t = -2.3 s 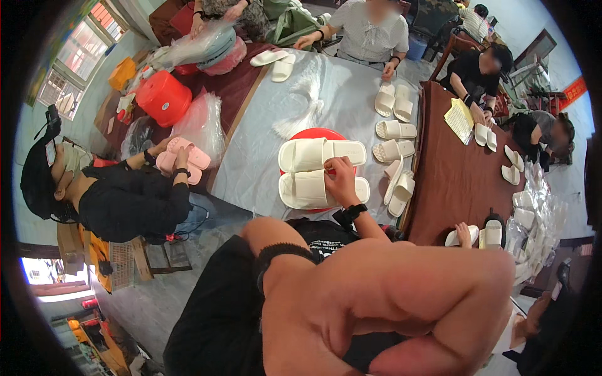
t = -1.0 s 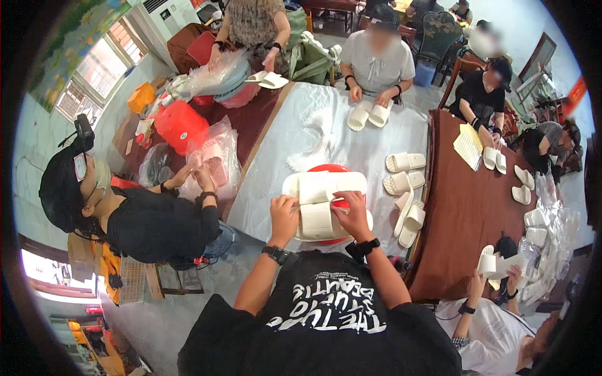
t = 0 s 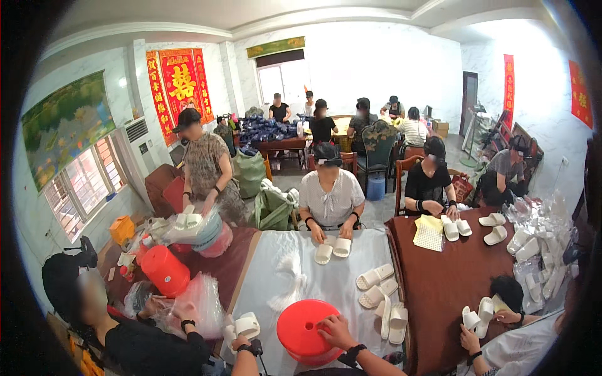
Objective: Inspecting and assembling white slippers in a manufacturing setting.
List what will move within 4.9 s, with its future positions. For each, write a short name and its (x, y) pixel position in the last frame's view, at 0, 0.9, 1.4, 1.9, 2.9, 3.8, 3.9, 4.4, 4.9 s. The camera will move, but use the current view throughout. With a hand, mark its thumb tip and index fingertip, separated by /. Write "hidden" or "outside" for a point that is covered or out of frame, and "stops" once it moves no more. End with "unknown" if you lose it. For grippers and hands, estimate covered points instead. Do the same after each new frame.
white slipper: (385, 317) (385, 317) (385, 317) (385, 317) (385, 317) (384, 315) (384, 315) (369, 276) (314, 317)
white slipper: (398, 323) (398, 323) (398, 323) (398, 323) (398, 323) (398, 323) (398, 323) (378, 296) (340, 324)
left hand: (246, 340)/(243, 341) (254, 327)/(254, 326) (306, 325)/(299, 313) (304, 324)/(298, 312) (291, 322)/(292, 310) (305, 325)/(299, 312) (305, 325)/(299, 312) (305, 325)/(299, 313) (307, 325)/(294, 312)
right hand: (319, 331)/(319, 325) (319, 331)/(318, 325) (331, 311)/(328, 308) outside (312, 346)/(305, 322) (379, 327)/(385, 322) (380, 325)/(386, 321) (386, 298)/(389, 292) (358, 316)/(355, 309)

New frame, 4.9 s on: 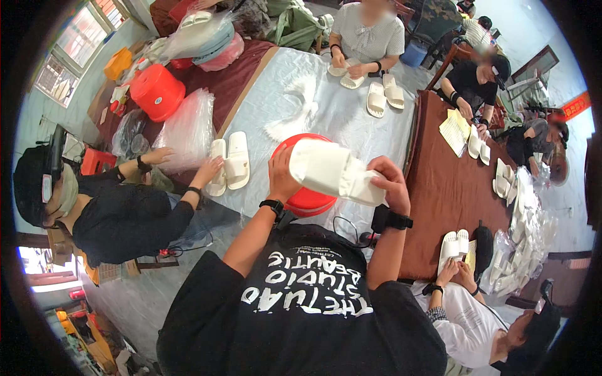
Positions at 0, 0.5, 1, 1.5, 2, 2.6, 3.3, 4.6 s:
white slipper: (322, 163) (333, 163) (313, 148) stops
white slipper: (351, 184) (319, 190) (322, 186) (323, 185) (324, 185) (326, 186) (321, 182) (321, 182)
left hand: (306, 168)/(297, 148) (309, 171)/(304, 150) (267, 151)/(271, 144) (249, 209)/(246, 207) (254, 217)/(244, 217) (261, 205)/(252, 206) (255, 191)/(256, 188) (290, 212)/(290, 208)
right hand: (372, 182)/(371, 171) (344, 193)/(338, 180) (349, 186)/(347, 168) (347, 186)/(347, 169) (345, 190)/(345, 173) (345, 191)/(346, 175) (347, 181)/(353, 164) (355, 167)/(349, 170)

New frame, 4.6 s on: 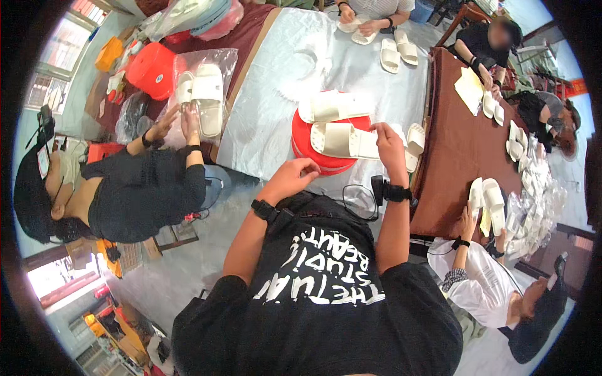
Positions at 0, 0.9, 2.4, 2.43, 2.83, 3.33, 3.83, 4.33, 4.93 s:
left hand: (316, 174)/(316, 170) (313, 115)/(314, 105) (315, 134)/(313, 136) (315, 133)/(314, 135) (320, 136)/(318, 135) (318, 133)/(316, 132) (320, 127)/(320, 126) (316, 123)/(322, 125) (316, 121)/(322, 124)
right hand: (381, 124)/(373, 127) (348, 109)/(352, 112) (358, 134)/(358, 131) (355, 134)/(354, 132) (349, 138)/(350, 133) (357, 132)/(359, 130) (327, 138)/(328, 132) stops

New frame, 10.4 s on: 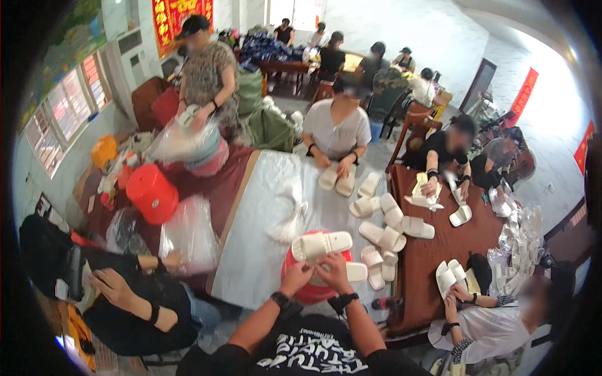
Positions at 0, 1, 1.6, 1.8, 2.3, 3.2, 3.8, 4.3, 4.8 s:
white slipper: (340, 273) (331, 269) (329, 269) (328, 270) (328, 273) (340, 273) (337, 274) (338, 275) (330, 276)
left hand: (314, 268)/(310, 267) (255, 304)/(252, 305) (262, 322)/(262, 325) (267, 323)/(267, 323) (278, 309)/(275, 305) (287, 294)/(287, 292) (259, 293)/(262, 296) (260, 286)/(257, 280) (261, 282)/(261, 277)
right hand: (318, 266)/(321, 264) (323, 264)/(325, 263) (323, 264)/(325, 263) (323, 264)/(325, 264) (324, 265)/(325, 263) (319, 268)/(321, 259) (331, 277)/(339, 264) (331, 283)/(334, 278) (322, 285)/(323, 285)

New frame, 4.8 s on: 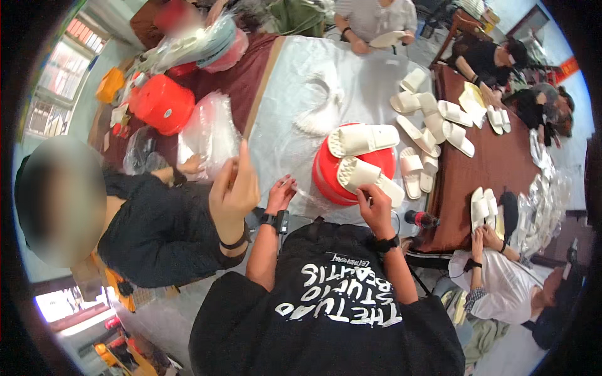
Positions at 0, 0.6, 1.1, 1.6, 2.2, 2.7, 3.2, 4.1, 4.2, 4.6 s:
left hand: (288, 181)/(289, 176) (290, 182)/(292, 176) (355, 167)/(383, 186) (376, 172)/(395, 192) (382, 177)/(402, 194) (348, 172)/(357, 164) (355, 171)/(367, 170) (303, 160)/(304, 156) (301, 167)/(298, 163) (297, 184)/(300, 184)
right hand: (359, 192)/(360, 191) (317, 207)/(321, 201) (318, 208)/(319, 204) (320, 211)/(321, 198) (339, 200)/(344, 187) (406, 207)/(405, 212) (441, 198)/(436, 204) (490, 334)/(467, 341) (486, 325)/(467, 331) (414, 193)/(411, 191)

